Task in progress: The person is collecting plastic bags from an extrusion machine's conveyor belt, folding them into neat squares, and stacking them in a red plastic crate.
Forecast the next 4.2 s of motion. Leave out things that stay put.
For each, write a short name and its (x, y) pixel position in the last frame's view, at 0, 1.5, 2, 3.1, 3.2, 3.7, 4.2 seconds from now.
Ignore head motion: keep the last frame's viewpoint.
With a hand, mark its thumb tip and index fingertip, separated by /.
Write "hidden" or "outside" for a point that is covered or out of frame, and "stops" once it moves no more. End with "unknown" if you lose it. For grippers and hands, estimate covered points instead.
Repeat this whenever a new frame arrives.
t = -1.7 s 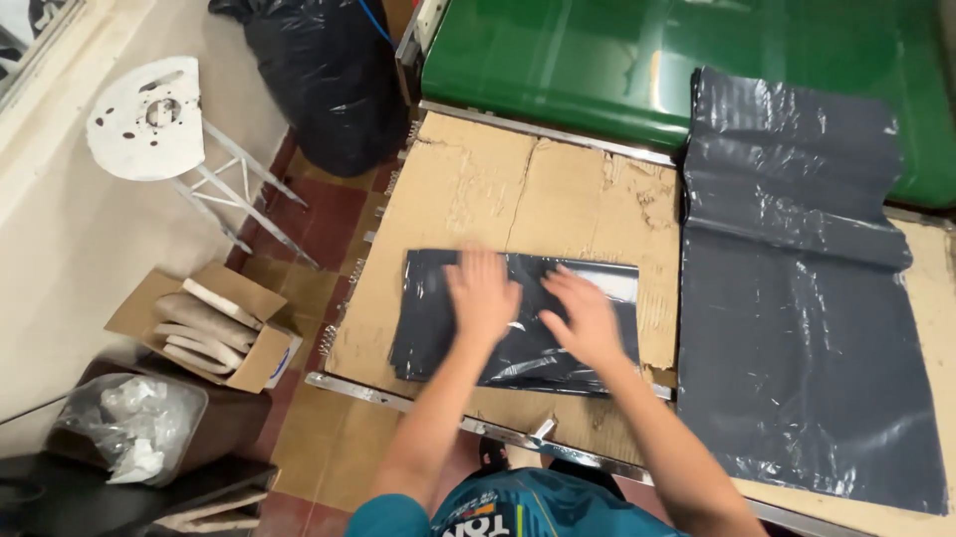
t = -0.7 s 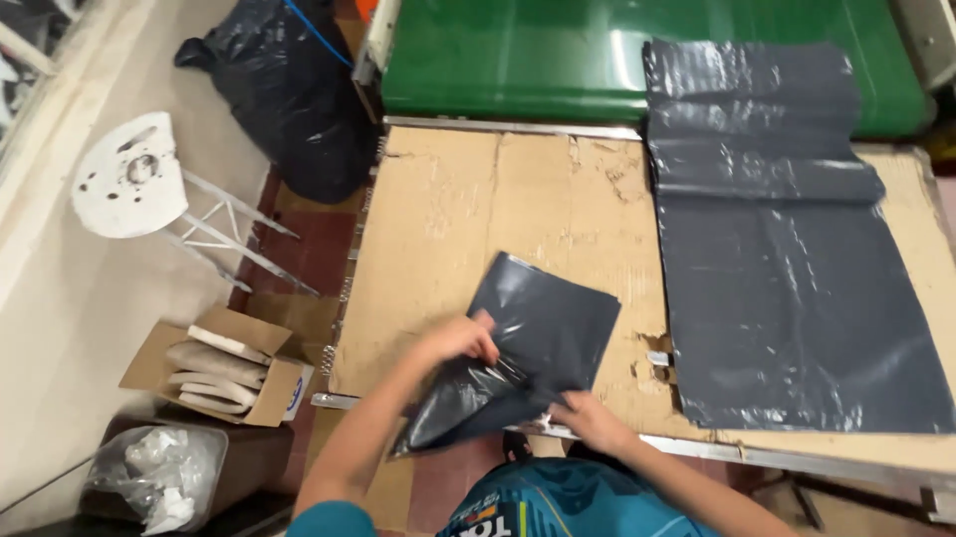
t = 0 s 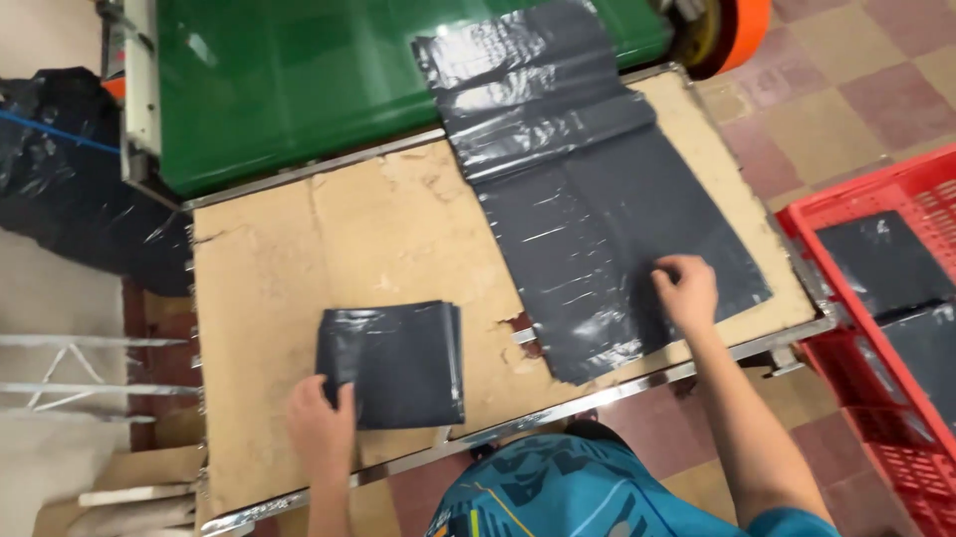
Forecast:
dark gray plastic bag bundle: (391, 365) (412, 347) stops
dark gray plastic bag bundle: (575, 201) (731, 218) (578, 225) (603, 250) (610, 254) (619, 253) (657, 279)
left hand: (350, 389)/(329, 380) (591, 291)/(588, 286) (482, 170)/(469, 180) (447, 244)/(485, 236) (461, 243)/(490, 243) (599, 342)/(589, 327) (680, 337)/(664, 339)
right hand: (653, 275)/(658, 266) (898, 220)/(893, 211) (626, 128)/(637, 123) (700, 206)/(697, 199) (706, 223)/(700, 219) (689, 290)/(669, 262) (677, 361)/(647, 351)

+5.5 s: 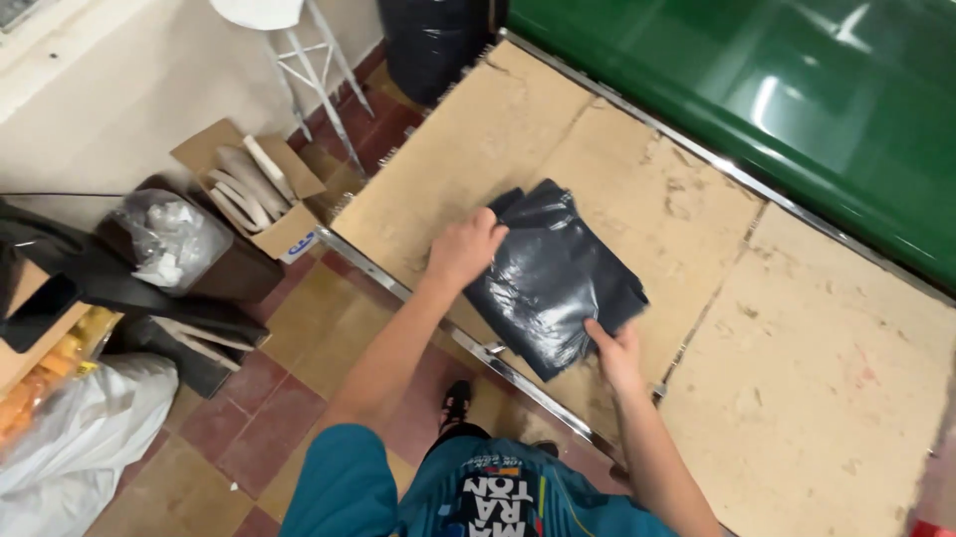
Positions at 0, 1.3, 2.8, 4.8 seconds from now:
dark gray plastic bag bundle: (541, 274) (715, 456) hidden hidden
dark gray plastic bag bundle: (556, 280) (712, 448) outside outside
left hand: (509, 236)/(489, 232) (723, 457)/(739, 432) (682, 507)/(684, 506) (507, 256)/(501, 260)
right hand: (584, 317)/(594, 306) (749, 531)/(775, 506) outside (671, 375)/(708, 372)

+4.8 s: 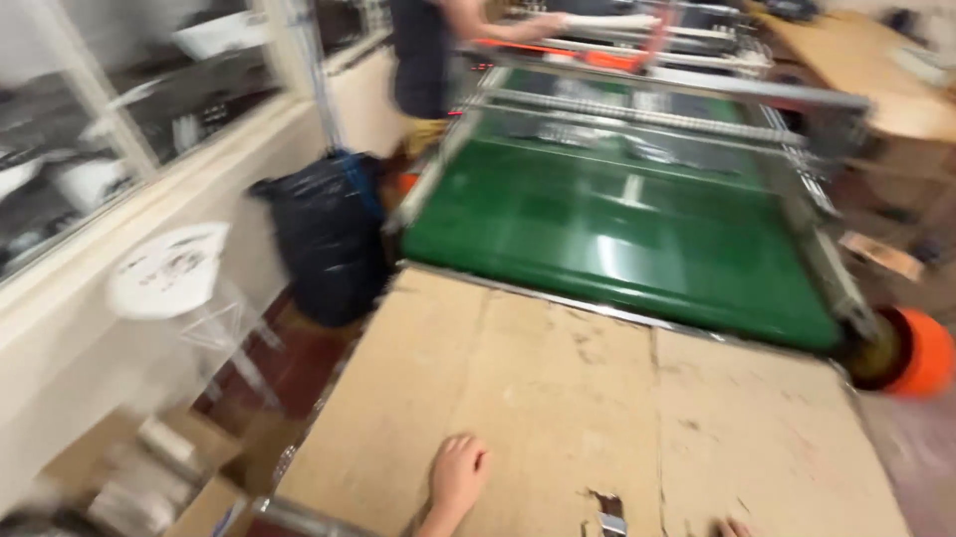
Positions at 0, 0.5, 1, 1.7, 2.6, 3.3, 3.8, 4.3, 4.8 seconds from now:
dark gray plastic bag bundle: (553, 127) (553, 127) (553, 127) (553, 127) (553, 127) (553, 127) (571, 182) (509, 253) (478, 378)
dark gray plastic bag bundle: (684, 145) (684, 145) (684, 145) (684, 145) (684, 145) (684, 145) (718, 237) (739, 441) (739, 441)
left hand: (484, 454)/(480, 460) (494, 452)/(493, 457) (494, 454)/(488, 458) (490, 451)/(488, 458) (500, 440)/(494, 444) (540, 295)/(530, 302) (496, 283)/(501, 288) (459, 439)/(441, 430) (473, 434)/(455, 421)
right hand: (680, 519)/(709, 501) (704, 534)/(728, 521) (701, 529)/(726, 516) (702, 532)/(728, 519) (709, 506)/(726, 494) (709, 341)/(701, 345) (718, 343)/(710, 354) unknown

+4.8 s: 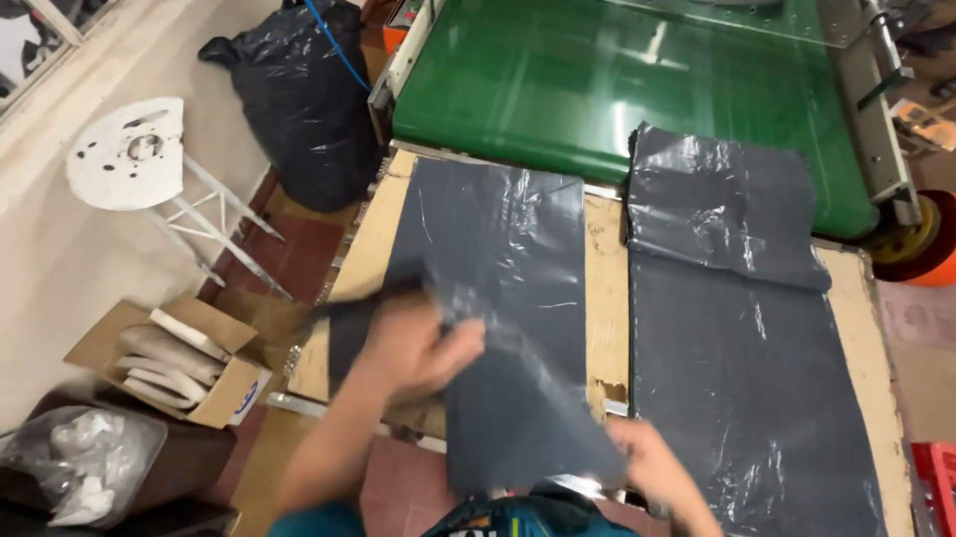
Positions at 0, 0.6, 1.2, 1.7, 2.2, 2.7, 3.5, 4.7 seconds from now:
dark gray plastic bag bundle: (485, 321) (488, 269) (491, 270) (490, 270) (502, 313) (499, 335) (499, 355) (490, 361)
dark gray plastic bag bundle: (739, 343) (739, 343) (739, 343) (739, 343) (739, 343) (739, 343) (739, 343) (681, 318)
left hand: (476, 342)/(455, 328) (388, 347)/(371, 352) (459, 316)/(448, 305) (511, 275)/(505, 256) (373, 272)/(373, 266) (418, 406)/(421, 387) (447, 348)/(435, 351) outside/(675, 468)
right hand: (599, 446)/(611, 449) (571, 349)/(576, 346) (584, 292)/(597, 277) (538, 216)/(547, 190) (571, 361)/(565, 358) (512, 419)/(498, 375) (538, 386)/(532, 387) (868, 461)/(871, 447)

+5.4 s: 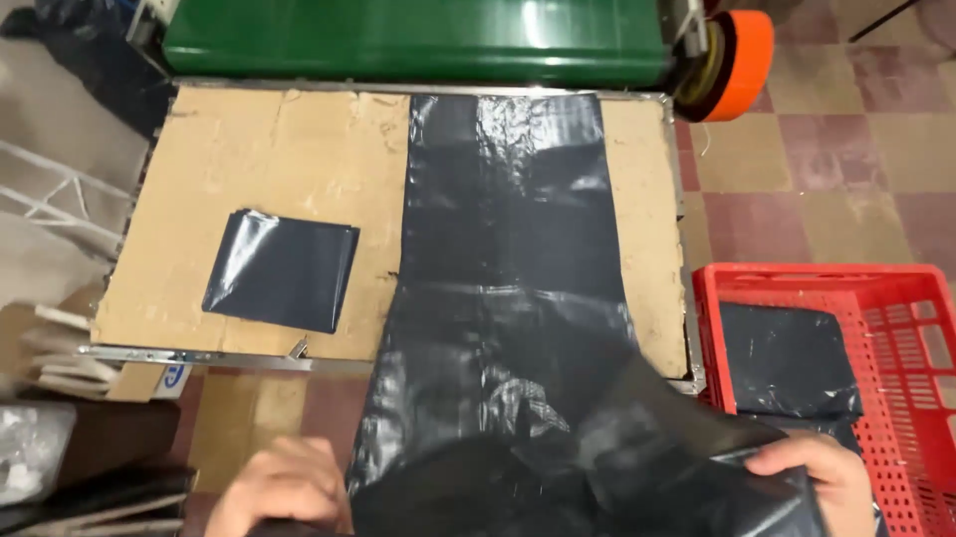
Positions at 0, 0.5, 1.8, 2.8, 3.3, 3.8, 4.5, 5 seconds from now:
dark gray plastic bag bundle: (515, 336) (521, 234) (511, 281) (517, 284) (544, 291) (571, 293) (294, 258) (261, 246)
left hand: (312, 532)/(337, 528) (396, 111)/(397, 128) (381, 197)/(422, 208) (479, 370)/(470, 369) (489, 245)/(498, 273) (499, 276)/(481, 263) (215, 251)/(208, 263) (254, 251)/(226, 218)
right hand: (749, 480)/(749, 453) (612, 134)/(626, 128) (607, 274)/(596, 266) (505, 364)/(485, 327) (588, 331)/(587, 341) (593, 329)/(593, 333) (328, 271)/(337, 265) (244, 316)/(253, 260)

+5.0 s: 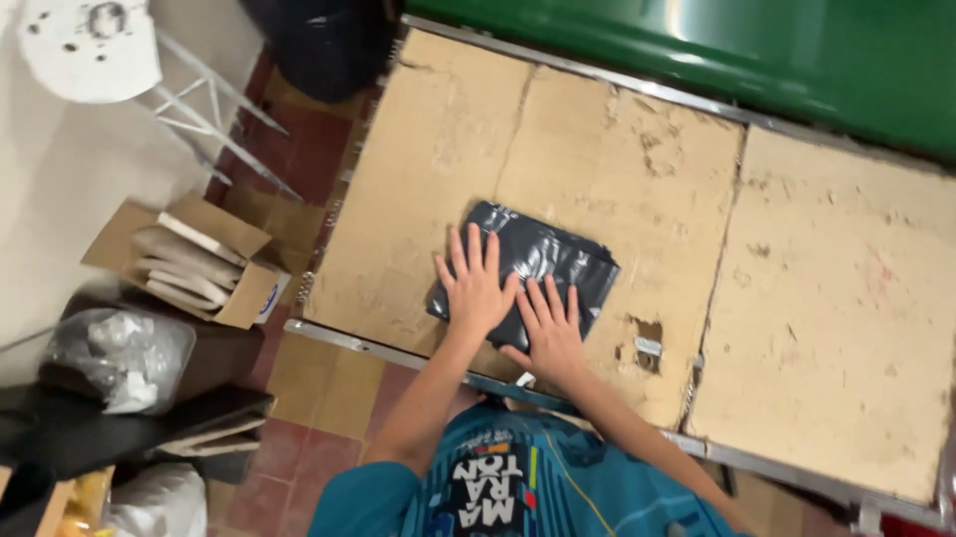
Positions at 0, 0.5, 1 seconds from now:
dark gray plastic bag bundle: (523, 280) (532, 298) (826, 498)
dark gray plastic bag bundle: (523, 276) (537, 295) (847, 505)
left hand: (512, 279)/(491, 236) (506, 233)/(488, 212) (892, 519)/(935, 518)
right hand: (494, 351)/(515, 291) (574, 334)/(596, 274) (833, 481)/(841, 459)

